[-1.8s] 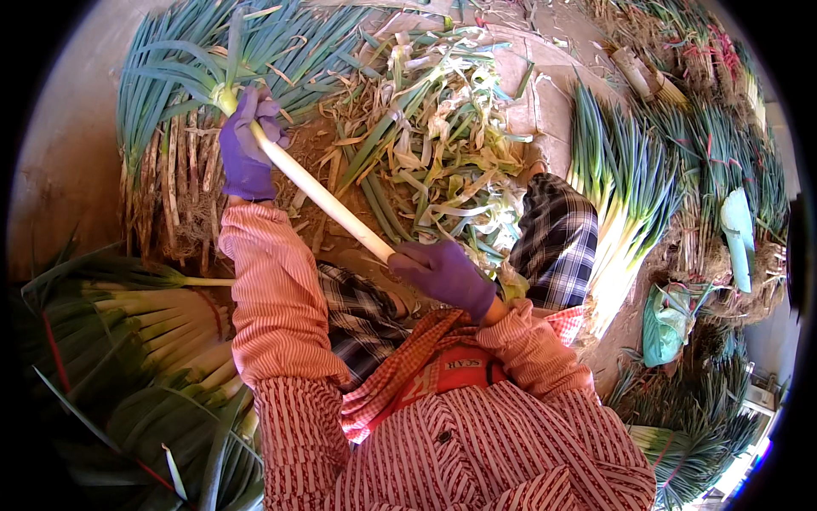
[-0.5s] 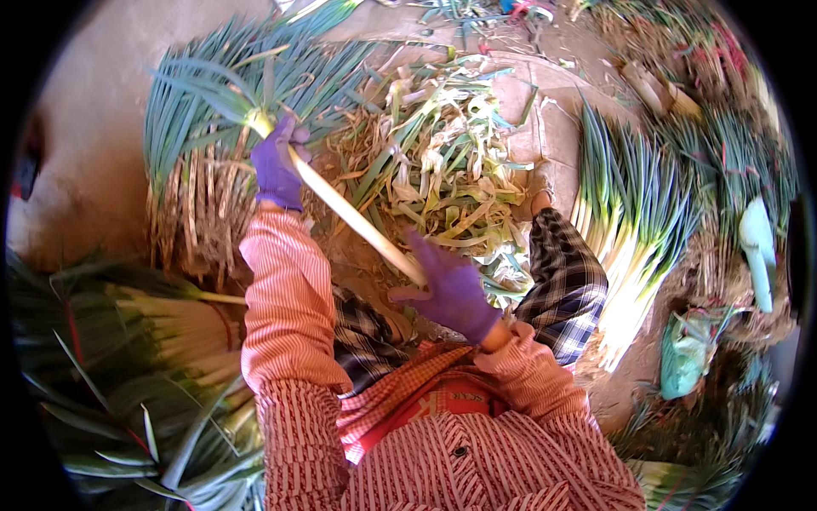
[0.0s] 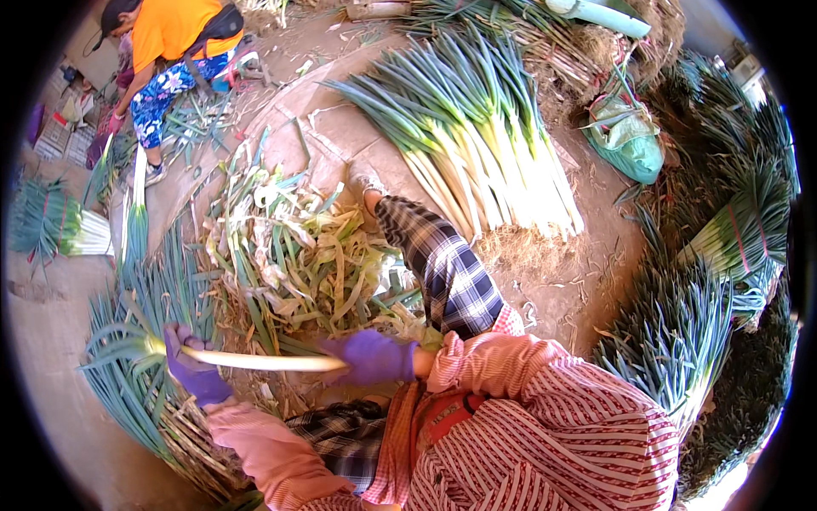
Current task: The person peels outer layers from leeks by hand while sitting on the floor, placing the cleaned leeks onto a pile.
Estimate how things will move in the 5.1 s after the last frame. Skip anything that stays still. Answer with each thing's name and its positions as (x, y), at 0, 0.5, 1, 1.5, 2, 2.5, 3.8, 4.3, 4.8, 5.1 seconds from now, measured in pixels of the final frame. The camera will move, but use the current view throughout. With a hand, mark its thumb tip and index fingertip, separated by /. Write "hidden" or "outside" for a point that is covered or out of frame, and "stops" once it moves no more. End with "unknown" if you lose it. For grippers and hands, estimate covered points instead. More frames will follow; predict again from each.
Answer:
peeled leek: (245, 362) (498, 81) (511, 124) (512, 155) hidden hidden hidden hidden hidden hidden
thick leek: hidden hidden hidden hidden (185, 393) (182, 366) (263, 333) (281, 340) (283, 350) (248, 365)
left hand: (164, 330)/(173, 321) (229, 292)/(227, 273) (258, 311)/(253, 294) (325, 374)/(320, 361) (224, 420)/(217, 420) (231, 393)/(235, 395) (259, 328)/(269, 335) (219, 337)/(249, 326) (233, 334)/(236, 326) (190, 350)/(201, 339)
right hand: (329, 381)/(324, 352) (535, 188)/(529, 182) (522, 203)/(520, 203) (502, 210)/(510, 205) (379, 283)/(370, 268) (320, 346)/(317, 334) (330, 354)/(335, 364) (385, 361)/(370, 358) (263, 333)/(269, 332) (408, 346)/(409, 342)

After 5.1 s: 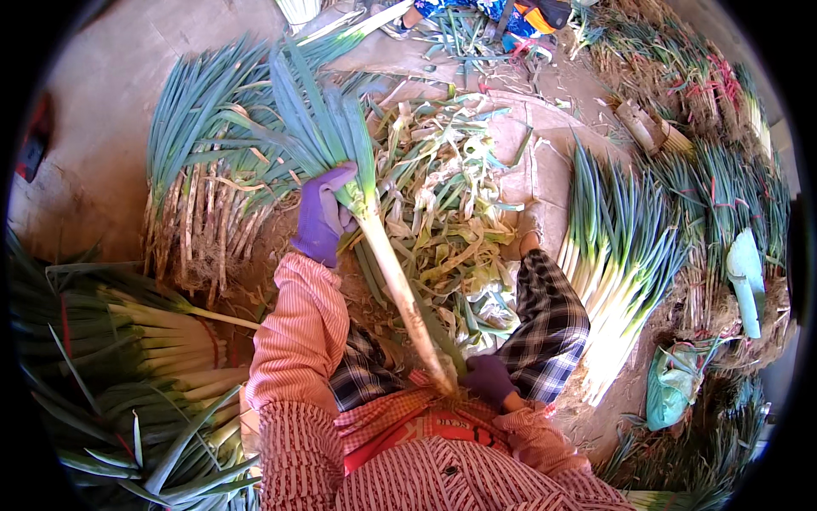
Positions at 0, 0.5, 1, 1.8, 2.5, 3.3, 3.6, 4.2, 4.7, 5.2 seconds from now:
thick leek: (377, 236) (420, 240) (415, 232) (360, 229) (363, 225) (345, 220) (304, 220) (592, 173) (609, 296) hidden
left hand: (351, 167)/(364, 173) (388, 208)/(392, 195) (424, 337)/(423, 340) (339, 165)/(352, 172) (363, 171)/(368, 184) (331, 161)/(334, 159) (292, 165)/(293, 170) (470, 209)/(470, 196) (421, 280)/(420, 279) (225, 235)/(210, 232)
right hand: (461, 353)/(462, 351) (457, 312)/(428, 324) (447, 298)/(445, 312) (455, 368)/(450, 355) (428, 329)/(428, 335) (407, 332)/(421, 298) (440, 394)/(441, 360) (578, 310)/(576, 293) (587, 296)/(581, 294) (568, 249)/(571, 253)

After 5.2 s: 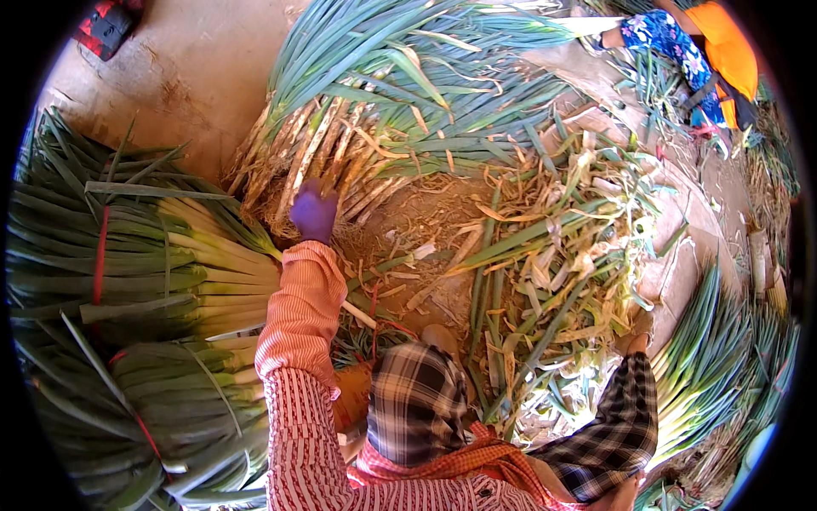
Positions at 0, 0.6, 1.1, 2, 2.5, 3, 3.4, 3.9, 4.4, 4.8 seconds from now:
slender leek: hidden hidden (380, 134) (542, 185) (540, 293) (583, 337) (532, 348) (534, 346) (549, 365) (541, 345)
small bunch of unpeeled leeks: hidden (334, 132) (367, 133) (469, 197) stops
left hand: (336, 193)/(319, 181) (341, 175)/(306, 163) (378, 179)/(376, 179) (479, 226)/(472, 227) (554, 219)/(559, 226) (507, 443)/(509, 428) (556, 270)/(561, 268) (549, 274)/(554, 266) (576, 265)/(579, 258) (561, 249)/(558, 249)
right hand: (659, 360)/(658, 364) (583, 294)/(586, 296) (388, 202)/(375, 201) (551, 318)/(544, 313) (535, 423)/(511, 415) (580, 419)/(562, 423) (544, 440)/(544, 421) (542, 391)/(544, 389) (572, 342)/(580, 338) (523, 449)/(530, 446)

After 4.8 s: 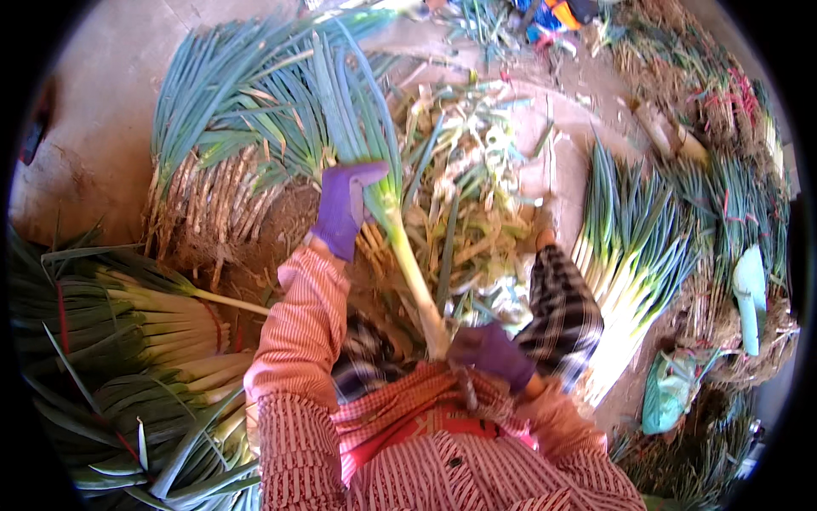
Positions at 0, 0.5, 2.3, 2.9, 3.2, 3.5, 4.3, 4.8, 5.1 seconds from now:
slender leek: (401, 245) (439, 249) (291, 228) (559, 178) (656, 253) (628, 300) hidden hidden hidden
leek with brown skin: hidden hidden hidden hidden hidden (343, 190) (410, 217) (429, 221) (421, 244)
left hand: (378, 164)/(385, 169) (410, 177)/(428, 186) (235, 151)/(253, 155) (516, 199)/(515, 182) (419, 172)/(416, 168) (341, 213)/(337, 223) (366, 191)/(384, 194) (451, 269)/(450, 270) (416, 198)/(436, 212)
right hand: (447, 351)/(455, 347) (457, 265)/(427, 279) (516, 428)/(509, 420) (546, 337)/(545, 326) (607, 324)/(605, 322) (596, 352)/(600, 360) (462, 325)/(456, 298) (482, 342)/(477, 351) (475, 364)/(469, 368)

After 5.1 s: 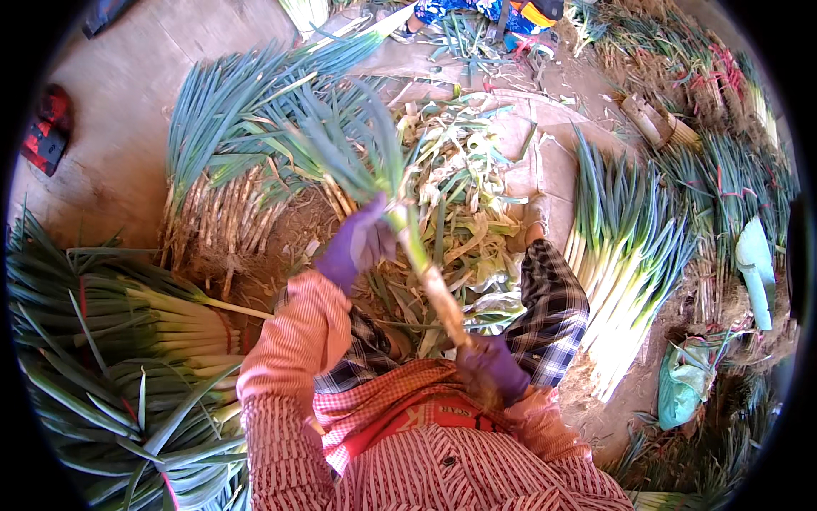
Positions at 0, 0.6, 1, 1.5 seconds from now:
left hand: (389, 193)/(410, 206) (397, 187)/(409, 193) (376, 186)/(386, 192) (391, 173)/(415, 187)
right hand: (458, 349)/(453, 353) (409, 226)/(424, 236) (468, 354)/(478, 353) (441, 244)/(407, 257)

